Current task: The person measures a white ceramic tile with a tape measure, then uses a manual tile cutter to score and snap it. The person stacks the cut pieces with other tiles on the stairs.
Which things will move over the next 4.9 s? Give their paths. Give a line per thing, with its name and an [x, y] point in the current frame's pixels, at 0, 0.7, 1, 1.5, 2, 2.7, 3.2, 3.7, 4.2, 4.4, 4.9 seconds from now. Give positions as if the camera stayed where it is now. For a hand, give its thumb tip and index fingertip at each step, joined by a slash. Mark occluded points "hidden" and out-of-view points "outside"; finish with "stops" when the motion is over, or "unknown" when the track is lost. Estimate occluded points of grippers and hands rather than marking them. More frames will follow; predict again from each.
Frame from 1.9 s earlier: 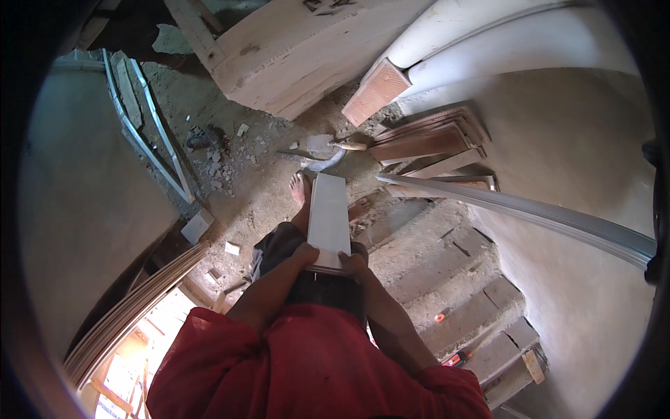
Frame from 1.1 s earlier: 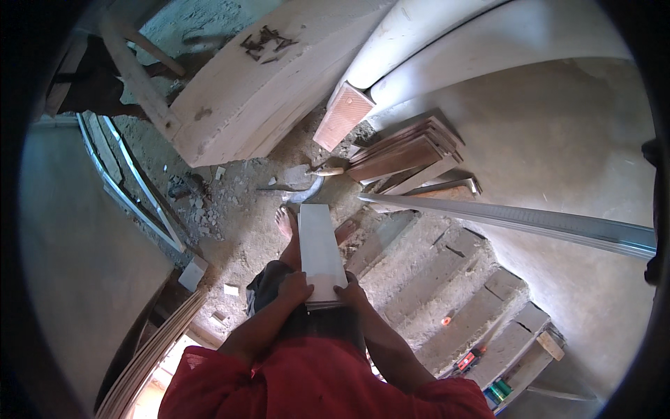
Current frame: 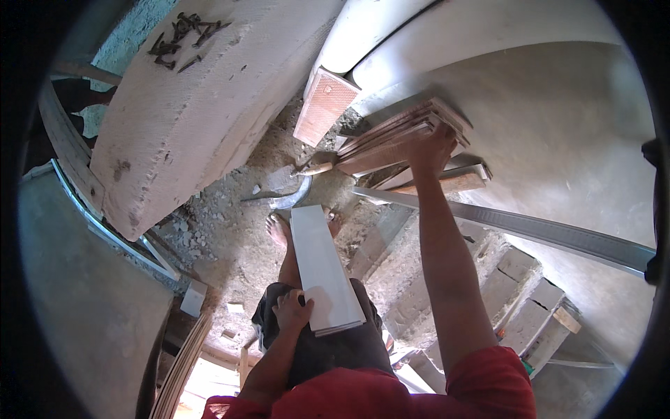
stained narrow tile strip: [446, 184] [446, 184] [446, 184] [446, 184] [446, 184] [446, 184] [446, 184] [439, 185] [445, 196] [404, 225] [403, 249]
right hand: [417, 132]/[443, 117] [424, 130]/[442, 92] [422, 130]/[443, 92] [422, 132]/[444, 94] [392, 137]/[428, 119] [380, 235]/[394, 232] [448, 211]/[459, 210] [459, 193]/[475, 181] [462, 208]/[471, 199] [440, 255]/[439, 248] [434, 279]/[433, 267]

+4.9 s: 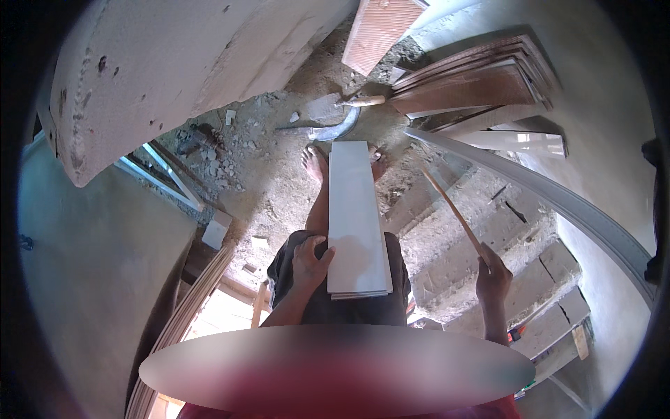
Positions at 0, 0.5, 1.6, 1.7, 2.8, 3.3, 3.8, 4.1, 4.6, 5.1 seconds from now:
stack of white ceramic tiles: [355, 219] [351, 213] [337, 215] stops
stained narrow tile strip: [454, 213] [421, 211] [366, 217] [366, 217] [354, 215] [355, 213] [357, 214] stops
white tile strip with brown back: [461, 92] [461, 92] [461, 92] [461, 92] [461, 92] [461, 92] [461, 92] [452, 92] [440, 109] [454, 108]
left hand: [332, 249]/[322, 238] [374, 240]/[362, 226] [363, 242]/[353, 229] [362, 242]/[350, 228] [339, 249]/[330, 240] [338, 248]/[329, 235] [337, 245]/[328, 234] stops
right hand: [481, 259]/[484, 244] [462, 282]/[469, 268] [380, 274]/[386, 271] [380, 274]/[386, 272] [378, 263]/[386, 259] [377, 256]/[388, 245] [484, 82]/[523, 68] [485, 85]/[525, 70] [486, 112]/[494, 95] [500, 114]/[526, 94]

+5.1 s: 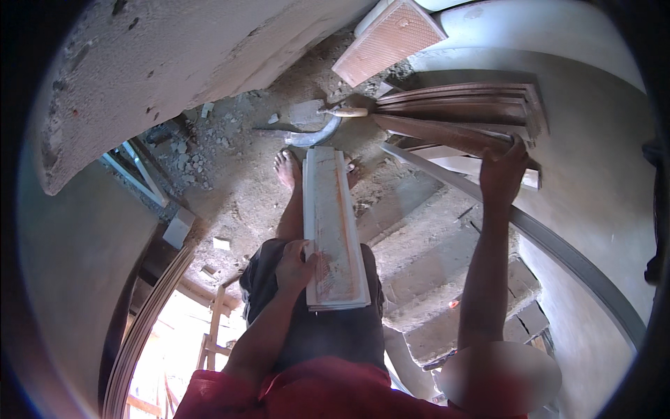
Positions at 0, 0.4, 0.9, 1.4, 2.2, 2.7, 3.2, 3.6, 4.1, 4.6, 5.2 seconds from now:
stack of white ceramic tiles: [313, 224] [314, 223] [313, 228] [311, 229] [311, 229] [311, 230] [310, 229] [310, 229] [309, 227] [305, 226] [303, 203]
stained narrow tile strip: [334, 225] [334, 225] [329, 226] [329, 227] [329, 227] [328, 226] [328, 225] [328, 226] [317, 225] [314, 224] [314, 202]
white tile strip with brown back: [442, 134] [448, 127] [411, 145] [409, 177] [371, 189] [355, 194] [348, 192] [346, 193] [333, 212] [336, 213] [342, 198]
left hand: [316, 255]/[306, 241] [315, 256]/[305, 243] [318, 256]/[306, 242] [317, 256]/[307, 243] [318, 254]/[308, 243] [318, 255]/[307, 243] [318, 255]/[308, 242] [318, 254]/[307, 242] [314, 248]/[307, 241] [325, 245]/[306, 234] [341, 218]/[322, 206]
right hand: [490, 148]/[517, 134] [482, 143]/[523, 128] [450, 170]/[453, 157] [451, 225]/[453, 206] [415, 237]/[413, 215] [390, 243]/[374, 220] [370, 235]/[360, 212] [367, 238]/[355, 215] [340, 285]/[333, 254] [329, 305]/[336, 256] [330, 277]/[343, 222]

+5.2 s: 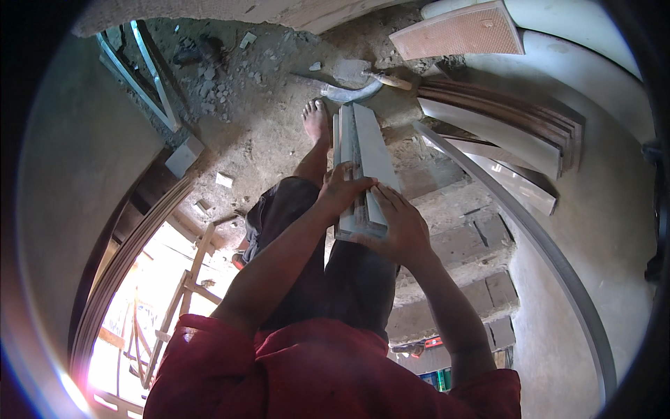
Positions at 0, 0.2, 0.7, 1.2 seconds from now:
stack of white ceramic tiles: [339, 157] [341, 152] [345, 141] [343, 161]
stained narrow tile strip: [351, 159] [353, 155] [357, 141] [351, 163]
white tile strip with brown back: [374, 162] [377, 158] [381, 148] [373, 165]
left hand: [372, 182]/[351, 165] [375, 178]/[352, 161] [384, 159]/[362, 150] [350, 191]/[331, 171]
right hand: [354, 240]/[379, 187] [355, 233]/[381, 182] [364, 216]/[390, 168] [342, 249]/[364, 202]

